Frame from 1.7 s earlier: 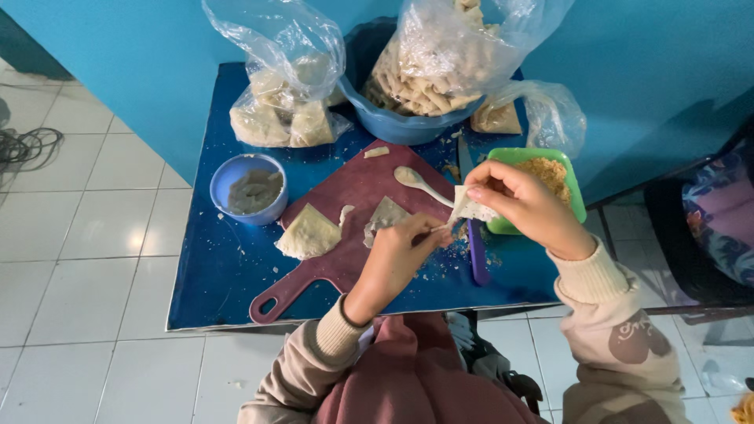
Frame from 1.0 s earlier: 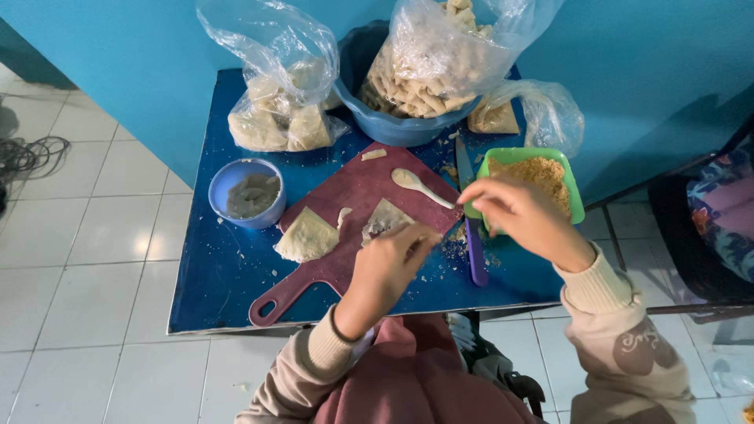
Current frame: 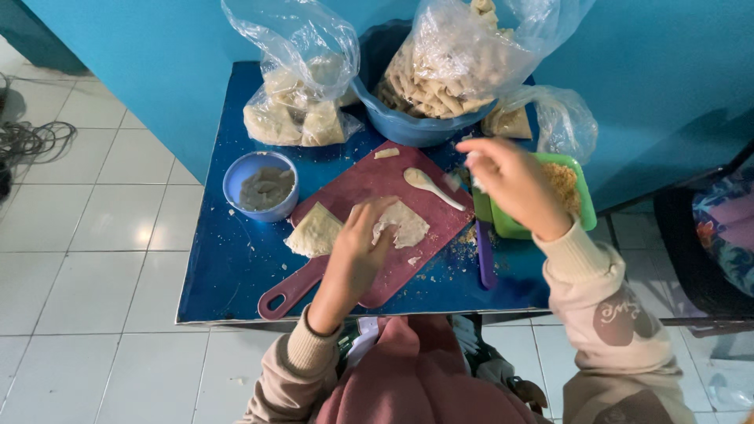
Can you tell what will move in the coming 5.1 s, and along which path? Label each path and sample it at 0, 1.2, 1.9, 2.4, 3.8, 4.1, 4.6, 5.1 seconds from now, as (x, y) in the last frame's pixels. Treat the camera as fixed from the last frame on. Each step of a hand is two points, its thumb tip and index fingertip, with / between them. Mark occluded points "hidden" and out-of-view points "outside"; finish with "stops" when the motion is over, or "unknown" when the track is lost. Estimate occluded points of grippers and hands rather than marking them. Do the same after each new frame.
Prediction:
torn pastry wrapper piece: (476, 172) (451, 185) (417, 227) (417, 220) (421, 241) (420, 233) (428, 245) (431, 250)
left hand: (391, 231)/(391, 198) (392, 233)/(391, 210) (420, 239)/(407, 230) (410, 231)/(407, 220) (412, 249)/(418, 242) (413, 245)/(418, 232) (419, 254)/(423, 256) (413, 246)/(419, 244)
right hand: (472, 164)/(463, 152) (442, 173)/(424, 163) (429, 220)/(432, 214) (431, 233)/(427, 213) (436, 249)/(423, 247) (431, 234)/(421, 230) (435, 245)/(435, 251) (434, 240)/(436, 249)

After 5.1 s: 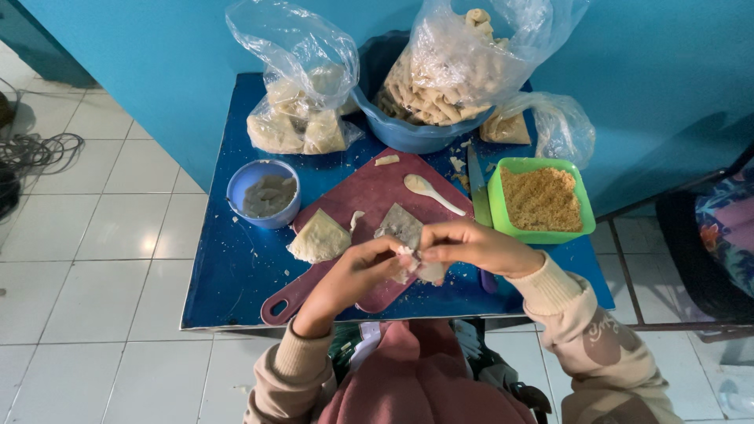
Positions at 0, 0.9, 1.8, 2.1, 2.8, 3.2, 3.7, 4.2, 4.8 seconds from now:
thin triangular pastry wrapper: (399, 224) (399, 224) (385, 222) (385, 217) (390, 217) stops
torn pastry wrapper piece: (422, 265) (451, 166) (454, 135) stops
left hand: (405, 260)/(411, 258) (378, 226)/(379, 211) (368, 236)/(368, 222) (373, 238)/(374, 221) (386, 240)/(382, 225) (379, 236)/(377, 234) (378, 235)/(383, 219) (381, 236)/(384, 212) (365, 234)/(367, 215)
right hand: (425, 255)/(427, 263) (463, 169)/(466, 161) (399, 221)/(391, 207) (394, 236)/(393, 220) (404, 229)/(396, 218) (402, 231)/(395, 220) (405, 231)/(392, 215) (503, 202)/(501, 191) (515, 195)/(516, 195)

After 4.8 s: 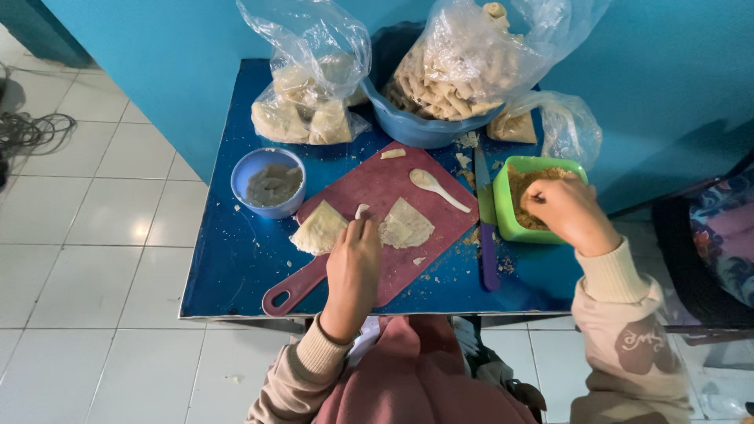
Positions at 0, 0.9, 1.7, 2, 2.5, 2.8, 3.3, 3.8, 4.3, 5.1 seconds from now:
left hand: (373, 237)/(376, 218) (387, 232)/(373, 229) (396, 223)/(390, 223) (398, 222)/(397, 219) (393, 228)/(395, 216) (400, 225)/(396, 218) (405, 227)/(393, 217) (404, 227)/(398, 217) (400, 227)/(399, 222) (391, 238)/(395, 226)
right hand: (525, 202)/(525, 201) (410, 236)/(402, 221) (402, 229)/(399, 224) (430, 218)/(427, 209) (425, 222)/(432, 214) (423, 225)/(432, 217) (414, 220)/(417, 212) (413, 228)/(412, 217) (414, 227)/(412, 217) (409, 237)/(410, 226)

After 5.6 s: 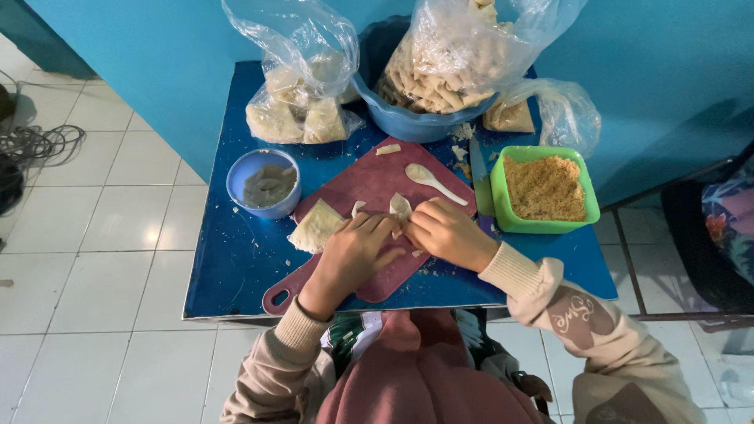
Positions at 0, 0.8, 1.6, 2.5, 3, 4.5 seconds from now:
thin triangular pastry wrapper: (401, 213) (405, 210) (405, 207) (405, 207) (402, 203) (396, 156)
left hand: (400, 251)/(395, 227) (401, 216)/(397, 213) (404, 219)/(402, 212) (399, 213)/(396, 207) (399, 198)/(383, 186) (338, 243)/(321, 218)
right hand: (414, 233)/(412, 227) (412, 219)/(414, 208) (414, 221)/(417, 210) (422, 212)/(413, 201) (418, 210)/(411, 200) (414, 175)/(409, 164)

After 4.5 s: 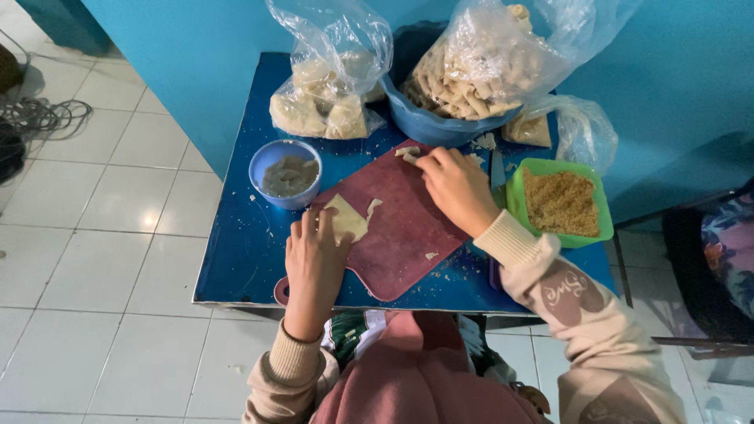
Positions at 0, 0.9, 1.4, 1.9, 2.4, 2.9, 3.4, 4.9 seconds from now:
thin triangular pastry wrapper: (344, 217) (338, 207) (340, 212) (315, 215) (400, 230) (397, 219) (372, 215) (356, 213)
left hand: (347, 237)/(333, 212) (359, 226)/(353, 223) (343, 219)/(342, 219) (293, 205)/(301, 205) (390, 231)/(395, 231) (370, 221)/(383, 216) (334, 211)/(348, 210) (341, 211)/(336, 206)
right hand: (426, 179)/(421, 167) (395, 231)/(385, 219) (380, 240)/(359, 221) (374, 242)/(358, 225) (413, 225)/(405, 221) (421, 215)/(419, 212) (400, 209)/(403, 201) (397, 217)/(380, 198)

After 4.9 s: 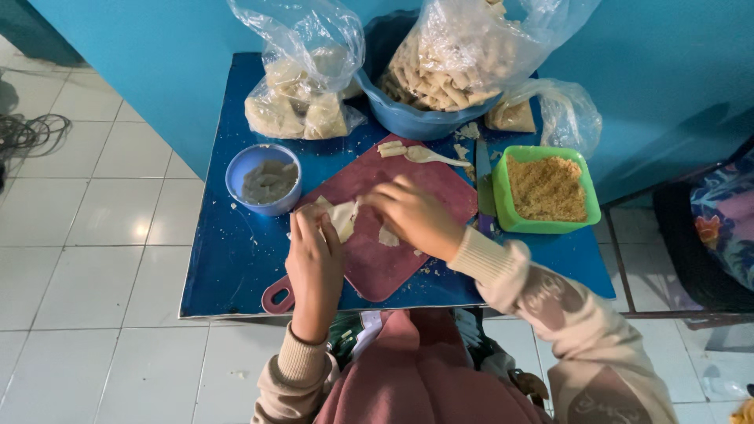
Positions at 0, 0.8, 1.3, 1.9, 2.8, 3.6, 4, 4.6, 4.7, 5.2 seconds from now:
thin triangular pastry wrapper: (341, 218) (342, 220) (368, 222) (401, 225) (406, 224) (400, 226) (409, 217) stops
left hand: (324, 217)/(318, 212) (343, 222)/(341, 222) (348, 225)/(346, 217) (394, 228)/(391, 218) (401, 238)/(396, 234) (394, 247)/(393, 236) (394, 247)/(398, 232) (395, 245)/(399, 227) stops
right hand: (384, 218)/(364, 201) (365, 230)/(359, 217) (379, 229)/(373, 221) (411, 229)/(398, 209) (405, 216)/(401, 206) (401, 223)/(402, 209) (432, 194)/(432, 191) (479, 213)/(481, 208) (466, 210)/(467, 203) (447, 168)/(444, 150)

